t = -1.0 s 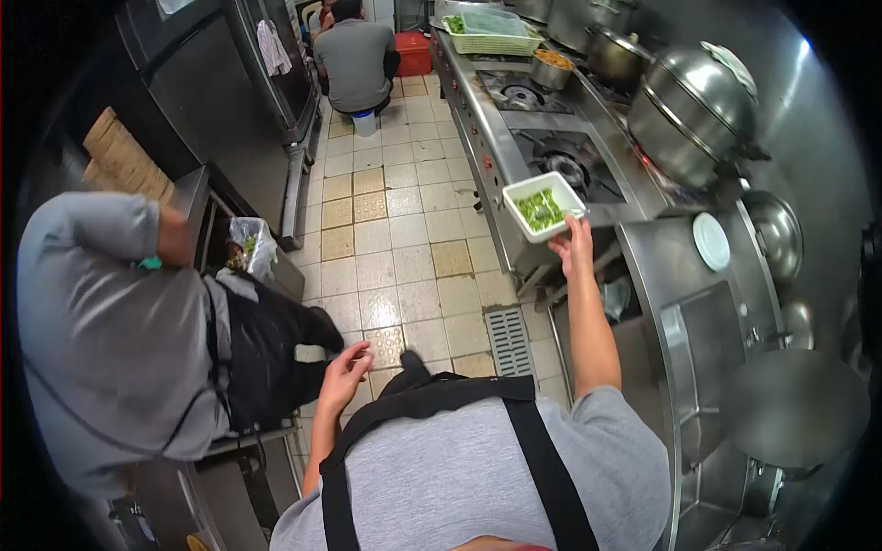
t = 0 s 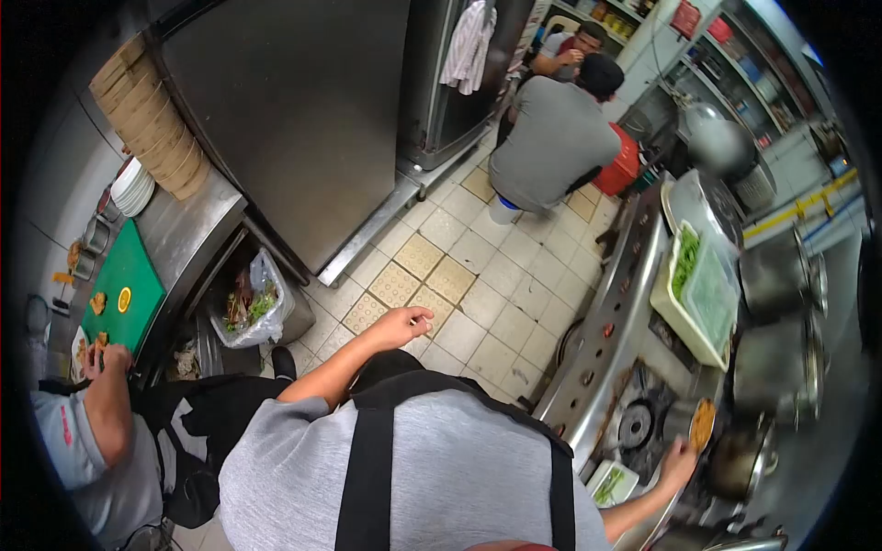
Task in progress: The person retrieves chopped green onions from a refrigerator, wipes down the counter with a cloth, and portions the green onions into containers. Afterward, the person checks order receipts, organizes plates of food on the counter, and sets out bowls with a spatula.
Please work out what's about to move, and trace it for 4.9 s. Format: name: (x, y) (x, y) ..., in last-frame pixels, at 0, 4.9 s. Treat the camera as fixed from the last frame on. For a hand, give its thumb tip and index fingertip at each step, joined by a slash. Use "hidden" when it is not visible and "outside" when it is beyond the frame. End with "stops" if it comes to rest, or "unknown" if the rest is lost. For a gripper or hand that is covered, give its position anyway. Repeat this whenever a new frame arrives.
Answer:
stainless steel refrigerator door: (475, 76) (558, 69)
left hand: (430, 327)/(431, 317) (448, 132)/(443, 136)
right hand: (671, 438)/(675, 439) (557, 19)/(560, 18)

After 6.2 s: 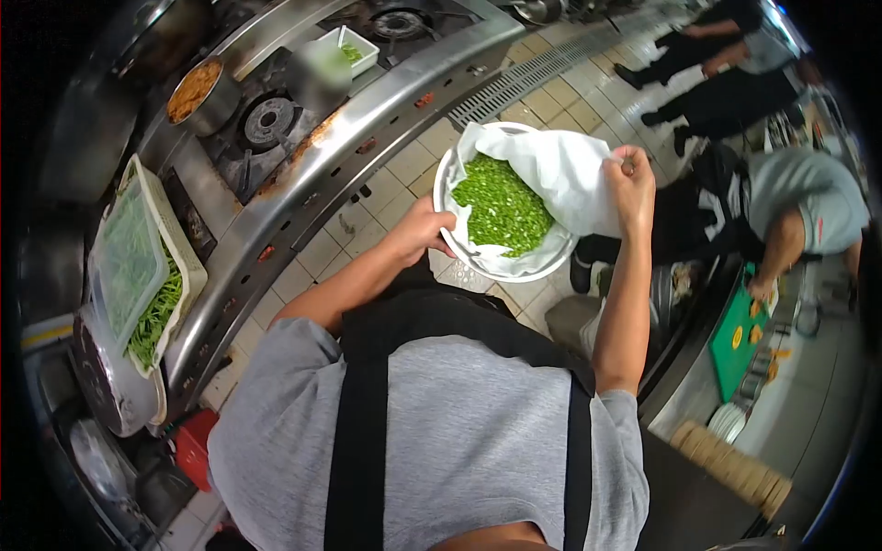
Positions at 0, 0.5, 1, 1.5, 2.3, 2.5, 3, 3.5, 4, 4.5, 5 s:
round paper-lined bowl of chopped green onions: (507, 202) (425, 60) (352, 8) (266, 73) (245, 86) (251, 60) (280, 28) (284, 26) (285, 25) (284, 26) (281, 31)
white paper towel cover: (568, 176) outside outside outside outside outside hidden hidden hidden hidden hidden
small metal spoon: hidden (336, 40) (336, 40) (336, 40) (334, 31) (339, 48) outside (309, 20) (316, 20) (307, 26) (310, 23)
left hand: (457, 223)/(467, 207) (375, 79)/(381, 71) (313, 30)/(281, 31) (249, 108)/(250, 112) (234, 123)/(235, 124) (239, 93)/(236, 97) (252, 59)/(247, 56) (248, 57)/(245, 54) (249, 54)/(245, 49) (249, 54)/(243, 50) (246, 61)/(240, 57)
right hand: (613, 162)/(613, 166) (480, 34)/(484, 37) outside (307, 4)/(315, 6) (335, 32)/(338, 31) (350, 44)/(353, 43) outside (332, 8)/(318, 14) (337, 10)/(325, 14) (333, 10)/(317, 19) (329, 13)/(319, 18)

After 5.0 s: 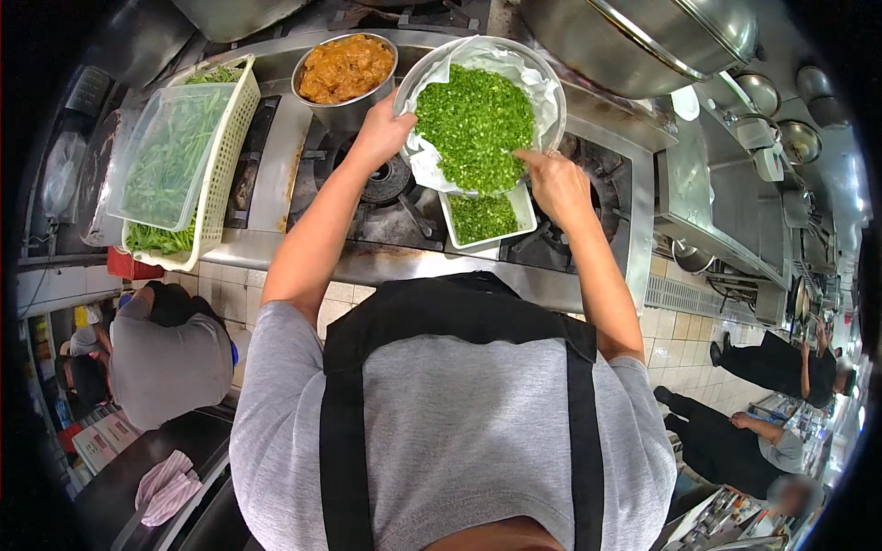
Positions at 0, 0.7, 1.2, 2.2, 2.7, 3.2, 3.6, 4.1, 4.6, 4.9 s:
round paper-lined bowl of chopped green onions: (478, 117) (481, 115) (479, 116) (478, 114) (477, 114) (475, 108) (459, 96) (418, 139) (388, 186) (394, 179)
white paper towel cover: hidden hidden hidden hidden hidden hidden hidden (523, 144) (457, 93) (422, 132)
small metal spoon: (506, 154) (504, 153) (500, 168) (494, 172) (499, 165) (494, 168) (518, 202) (523, 211) (523, 211) hidden
left hand: (410, 114)/(414, 93) (411, 114)/(415, 91) (409, 115)/(412, 90) (409, 116)/(411, 89) (407, 115)/(409, 87) (405, 113)/(405, 85) (398, 117)/(404, 107) (345, 189)/(358, 172) (341, 227)/(344, 216) (355, 218)/(360, 203)
right hand: (533, 167)/(521, 155) (547, 166)/(529, 151) (537, 175)/(522, 166) (530, 179)/(516, 170) (532, 173)/(518, 165) (528, 184)/(515, 172) (540, 203)/(534, 200) (527, 147)/(534, 148) (502, 78)/(507, 77) (408, 193)/(409, 184)

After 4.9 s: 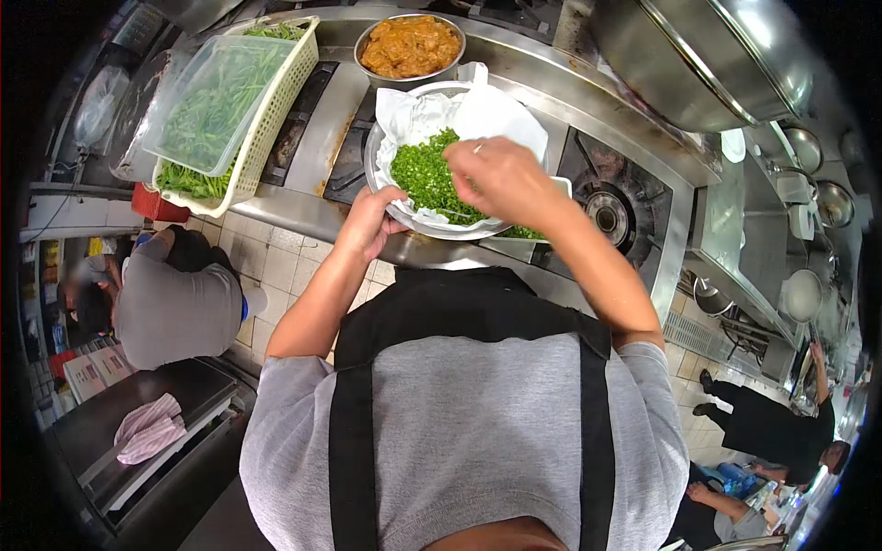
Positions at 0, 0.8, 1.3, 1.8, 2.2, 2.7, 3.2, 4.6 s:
small white rectangular green onion container: (535, 225) (535, 225) (528, 210) (608, 344) (637, 458) (701, 470) (712, 488) hidden
round paper-lined bowl of chopped green onions: (448, 163) (443, 176) (421, 136) (615, 223) (694, 368) (740, 386) (750, 442) (764, 490)
white paper towel cover: (496, 120) (473, 116) (431, 118) (625, 215) (688, 360) (739, 381) (751, 439) (765, 488)
small metal spoon: hidden hidden (559, 227) (602, 374) (612, 473) (678, 472) (697, 487) hidden
left hand: (402, 194)/(408, 180) (388, 209)/(394, 194) (343, 171)/(350, 162) (545, 211)/(554, 196) (669, 358)/(673, 350) (737, 375)/(738, 368) (752, 431)/(752, 428) (769, 481)/(768, 481)
right hand: (463, 178)/(466, 170) (437, 188)/(422, 167) (561, 209)/(562, 200) (621, 377)/(640, 345) (630, 484)/(642, 477) (692, 485)/(694, 485) (706, 498)/(707, 497) (747, 496)/(748, 494)

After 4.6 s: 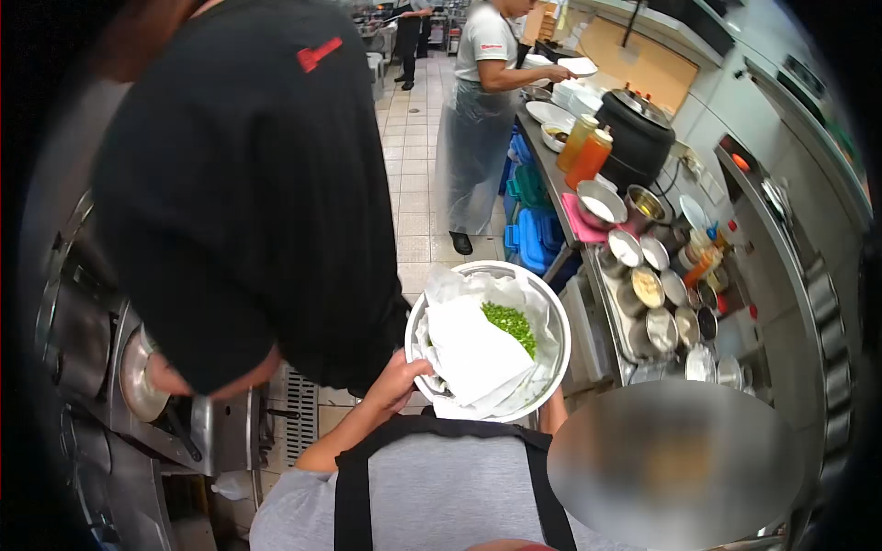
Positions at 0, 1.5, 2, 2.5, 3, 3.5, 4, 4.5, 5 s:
small white rectangular green onion container: hidden (428, 109) (431, 78) (457, 62) (485, 46) (536, 40) (542, 46) stops
round paper-lined bowl of chopped green onions: (487, 340) (380, 86) (383, 64) (413, 47) (441, 33) (485, 25) (497, 29) stops
white paper towel cover: (473, 351) (377, 89) (380, 66) (410, 49) (438, 34) (483, 26) (495, 30) stops
left hand: (430, 372)/(441, 348) (373, 124)/(374, 126) (371, 91)/(371, 92) (401, 68)/(401, 69) (429, 49)/(430, 51) (477, 40)/(479, 42) (489, 43)/(491, 46) stops
right hand: (536, 350)/(533, 338) (434, 109)/(436, 106) (434, 78)/(439, 78) (462, 58)/(463, 59) (490, 42)/(491, 44) (536, 41)/(537, 42) stops

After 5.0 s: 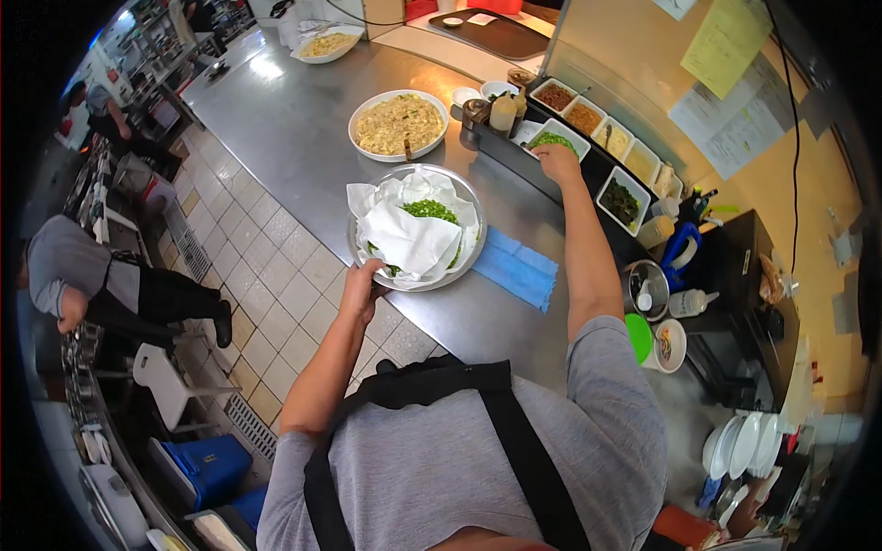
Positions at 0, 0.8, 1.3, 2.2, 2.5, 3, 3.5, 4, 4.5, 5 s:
small white rectangular green onion container: (554, 142) hidden hidden hidden hidden hidden hidden hidden hidden (529, 154)
left hand: (380, 261)/(385, 256) (361, 441)/(371, 438) outside outside outside outside unknown
right hand: (542, 156)/(535, 154) (308, 334)/(293, 325) outside outside outside unknown

